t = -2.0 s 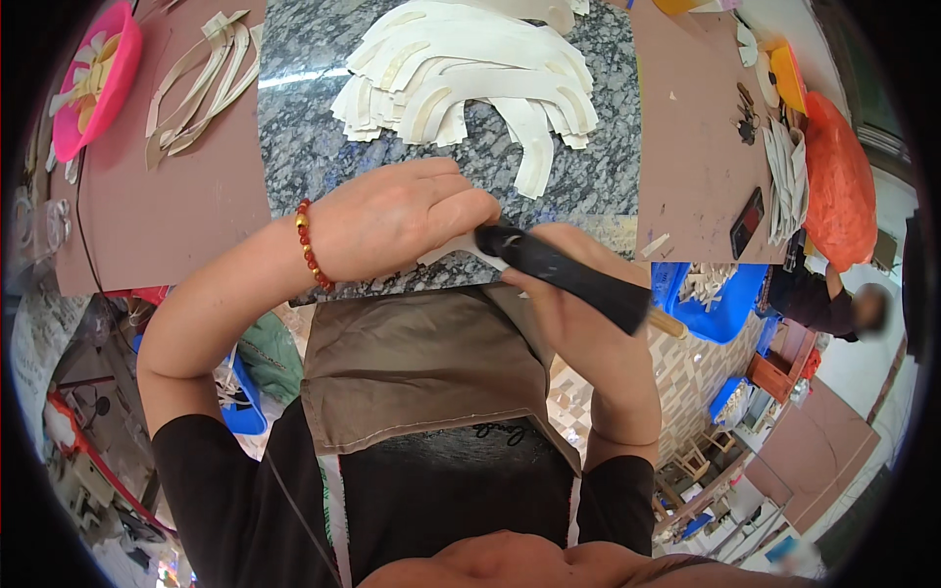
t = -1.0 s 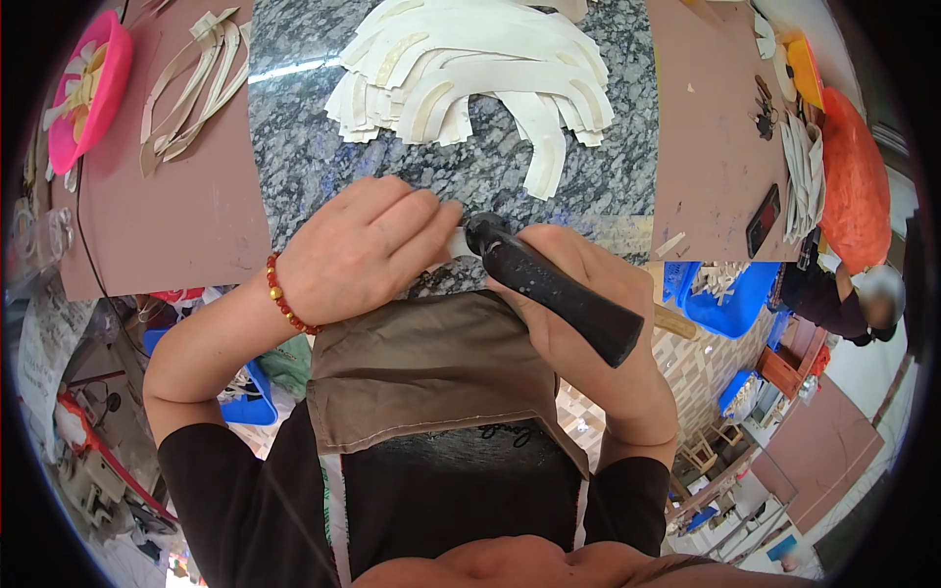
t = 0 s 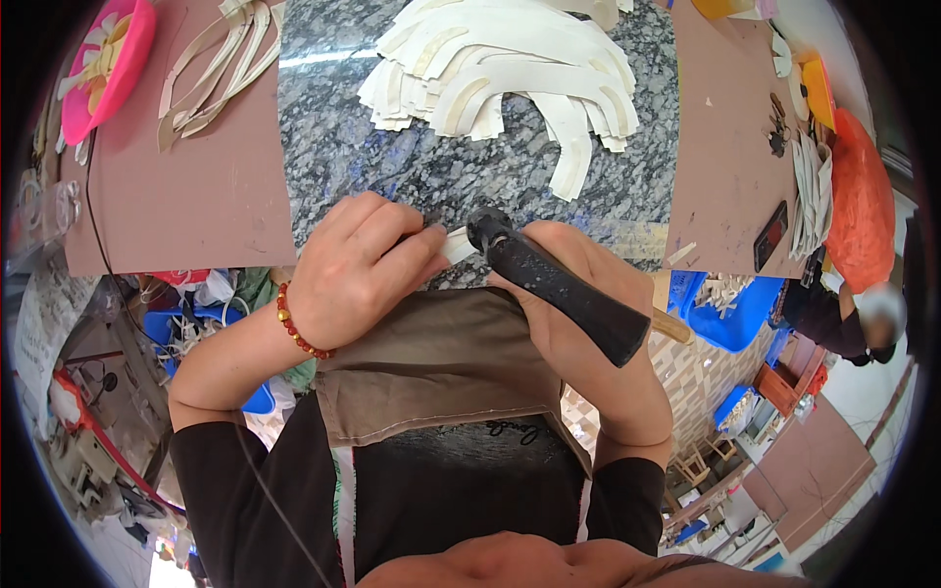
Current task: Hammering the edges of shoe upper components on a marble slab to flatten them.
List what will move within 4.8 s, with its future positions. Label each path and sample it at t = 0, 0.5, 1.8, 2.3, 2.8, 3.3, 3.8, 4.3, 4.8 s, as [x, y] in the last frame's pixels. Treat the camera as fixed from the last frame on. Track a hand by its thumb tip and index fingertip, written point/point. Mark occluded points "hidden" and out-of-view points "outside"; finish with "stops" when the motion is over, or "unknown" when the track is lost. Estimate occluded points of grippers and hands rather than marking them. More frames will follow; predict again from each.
black hammer with wooden handle: [562, 287] [551, 302] [650, 283] [656, 292] [635, 248] [616, 269] [611, 278] [545, 304] [620, 277]
curved cream shoe upper strip: [459, 245] [460, 250] [243, 234] [460, 237] [462, 239] [458, 245] [456, 239] [456, 247] [519, 234]
left hand: [427, 259]/[440, 229] [423, 273]/[448, 247] [242, 275]/[228, 246] [510, 239]/[522, 216] [502, 251]/[534, 224] [496, 246]/[517, 225] [440, 264]/[483, 239] [411, 265]/[443, 243] [483, 247]/[501, 236]
right hand: [504, 276]/[523, 252] [501, 280]/[522, 256] [599, 280]/[616, 262] [597, 284]/[621, 260] [575, 235]/[602, 218] [570, 251]/[592, 238] [559, 270]/[579, 252] [514, 291]/[532, 267] [571, 256]/[589, 250]

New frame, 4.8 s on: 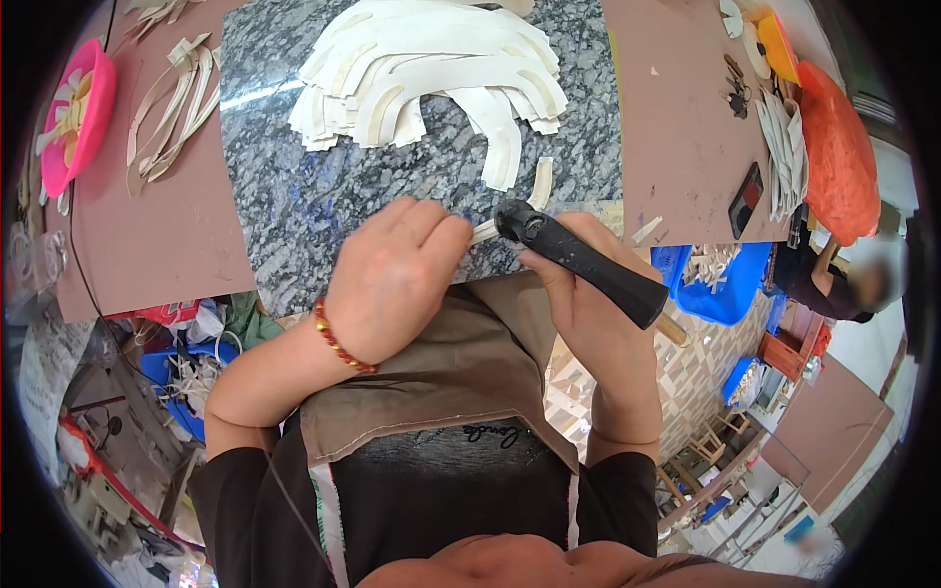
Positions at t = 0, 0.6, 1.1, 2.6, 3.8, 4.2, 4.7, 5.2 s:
black hammer with wooden handle: [582, 262] [566, 266] [550, 296] [626, 206] [631, 195] [634, 198] [617, 199] [603, 200]
curved cream shoe upper strip: [476, 234] [461, 242] [478, 229] [461, 235] [154, 105] [152, 71] hidden hidden
left hand: [443, 252]/[457, 239] [408, 279]/[437, 249] [386, 272]/[405, 255] [432, 282]/[427, 253] [166, 123]/[166, 108] [139, 108]/[139, 94] [357, 66]/[368, 48] [505, 106]/[518, 97]
right hand: [529, 249]/[546, 239] [525, 264]/[523, 244] [479, 291]/[495, 268] [567, 225]/[578, 198] [621, 199]/[607, 213] [619, 199]/[608, 212] [595, 199]/[590, 200] [570, 200]/[570, 197]

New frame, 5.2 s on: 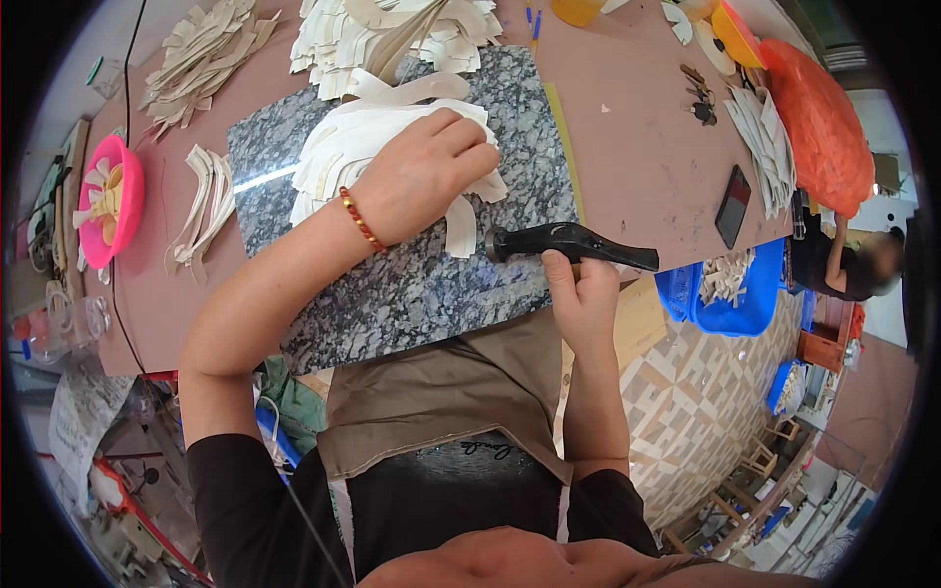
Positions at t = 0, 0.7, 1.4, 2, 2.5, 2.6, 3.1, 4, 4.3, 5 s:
black hammer with wooden handle: [573, 244] [578, 256] [573, 322] [539, 320] [547, 315] [548, 315] [526, 308] [491, 336] [477, 348] [459, 342]
curved cream shoe upper strip: [412, 154] [395, 302] [404, 298] [400, 302] [394, 296] [394, 298] [405, 307] [416, 301] [407, 311] [407, 306]
left hand: [467, 178]/[475, 169] [447, 301]/[466, 276] [438, 300]/[470, 284] [431, 296]/[455, 279] [417, 295]/[437, 277] [417, 296]/[438, 280] [409, 302]/[423, 277] [393, 334]/[411, 301] [383, 352]/[393, 315] [358, 355]/[360, 337]
right hand: [540, 250]/[545, 247] [538, 266]/[551, 248] [520, 325]/[537, 291] [494, 324]/[510, 295] [493, 314]/[510, 293] [483, 311]/[499, 292] [480, 307]/[493, 295] [456, 318]/[466, 302] [450, 336]/[450, 313] [429, 357]/[418, 332]

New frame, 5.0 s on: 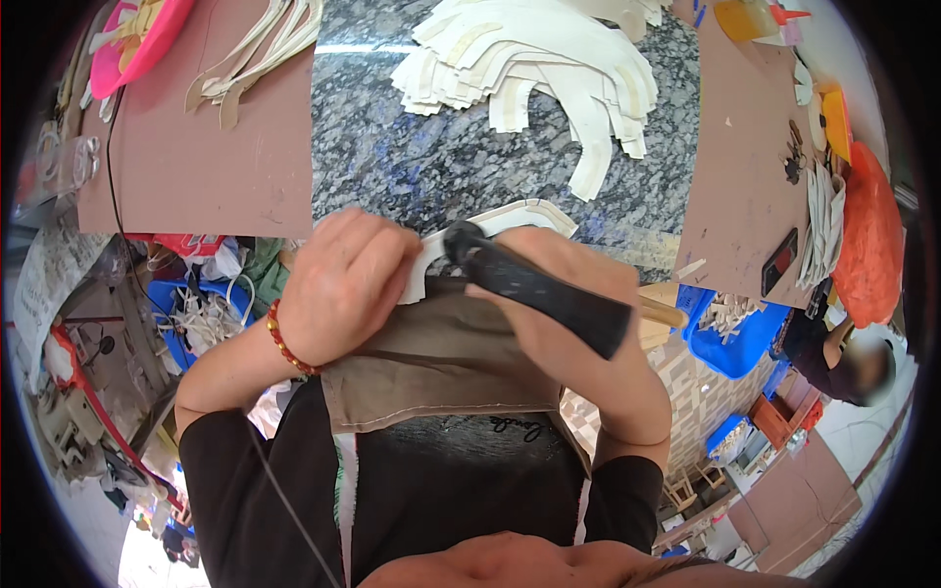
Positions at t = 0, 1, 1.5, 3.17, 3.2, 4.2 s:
black hammer with wooden handle: [540, 288] [601, 301] [601, 295] [565, 303] [568, 298] [622, 316]
curved cream shoe upper strip: [479, 226] [487, 245] [482, 250] [478, 258] [478, 255] [481, 233]
left hand: [398, 266]/[411, 245] [462, 247]/[503, 230] [457, 245]/[498, 219] [446, 264]/[471, 239] [445, 261]/[469, 235] [488, 242]/[509, 210]
right hand: [495, 294]/[498, 262] [557, 279]/[582, 259] [544, 278]/[572, 260] [524, 276]/[545, 262] [521, 278]/[541, 265] [570, 300]/[595, 286]

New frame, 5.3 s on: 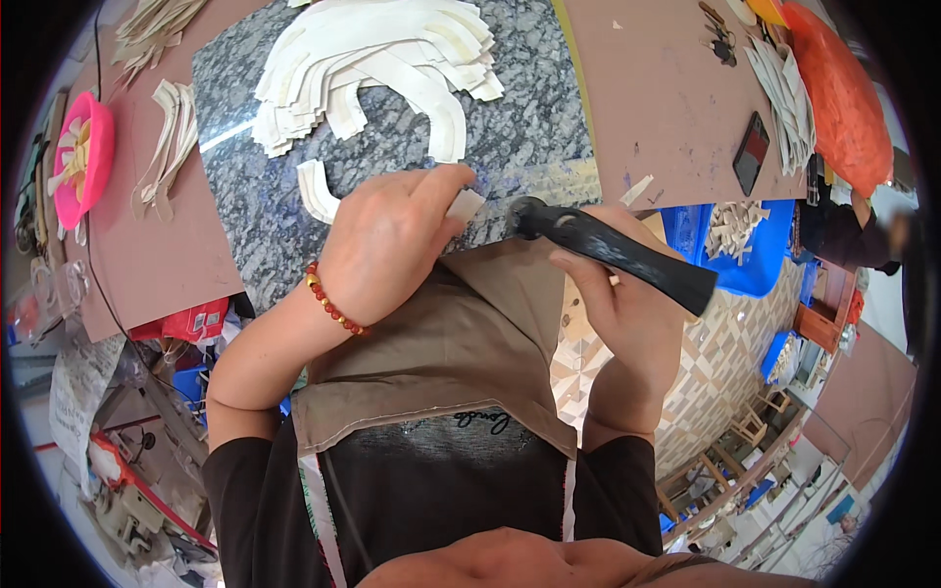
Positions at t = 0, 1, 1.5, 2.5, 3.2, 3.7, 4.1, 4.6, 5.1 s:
black hammer with wooden handle: [615, 251] [579, 224] [551, 241] [555, 253] [521, 266] [544, 250] [544, 265] stops
curved cream shoe upper strip: [394, 229] [390, 231] [381, 230] [379, 240] stops
left hand: [450, 229]/[465, 189] [434, 244]/[452, 213] [416, 247]/[427, 231] [354, 267]/[380, 239] [391, 268]/[407, 247] [378, 270]/[401, 241] [432, 234]/[418, 227] [417, 210]/[405, 201] [410, 225]/[410, 210]
right hand: [548, 251]/[570, 222] [511, 220]/[534, 193] [500, 240]/[510, 218] [483, 256]/[498, 227] [467, 264]/[485, 232] [466, 261]/[487, 225] [480, 262]/[502, 240] [473, 266]/[501, 244] [468, 264]/[497, 245]

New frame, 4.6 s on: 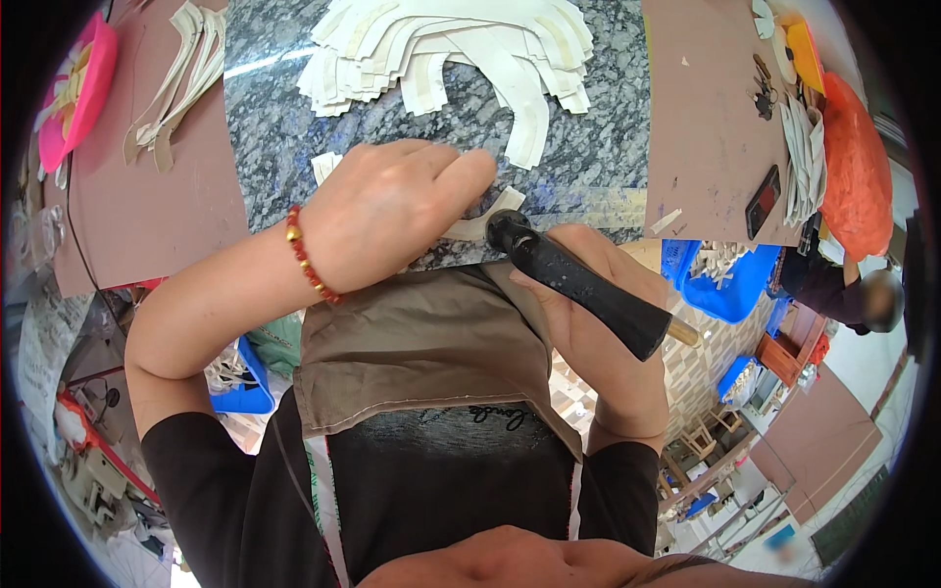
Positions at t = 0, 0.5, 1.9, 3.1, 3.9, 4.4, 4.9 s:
black hammer with wooden handle: [582, 284] [578, 282] [552, 275] [580, 272] [563, 285] [532, 285] [539, 277]
curved cream shoe upper strip: [419, 229] [416, 228] [405, 231] [508, 214] [500, 221] stops
left hand: [458, 202]/[453, 193] [446, 216]/[453, 202] [355, 257]/[380, 232] [445, 243]/[472, 226] [423, 256]/[448, 237] [397, 246]/[426, 227] [404, 234]/[427, 206]
right hand: [514, 272]/[546, 256] [511, 271]/[542, 257] [504, 278]/[513, 254] [544, 252]/[560, 236] [525, 278]/[539, 258] [495, 275]/[512, 265] [483, 273]/[501, 257]

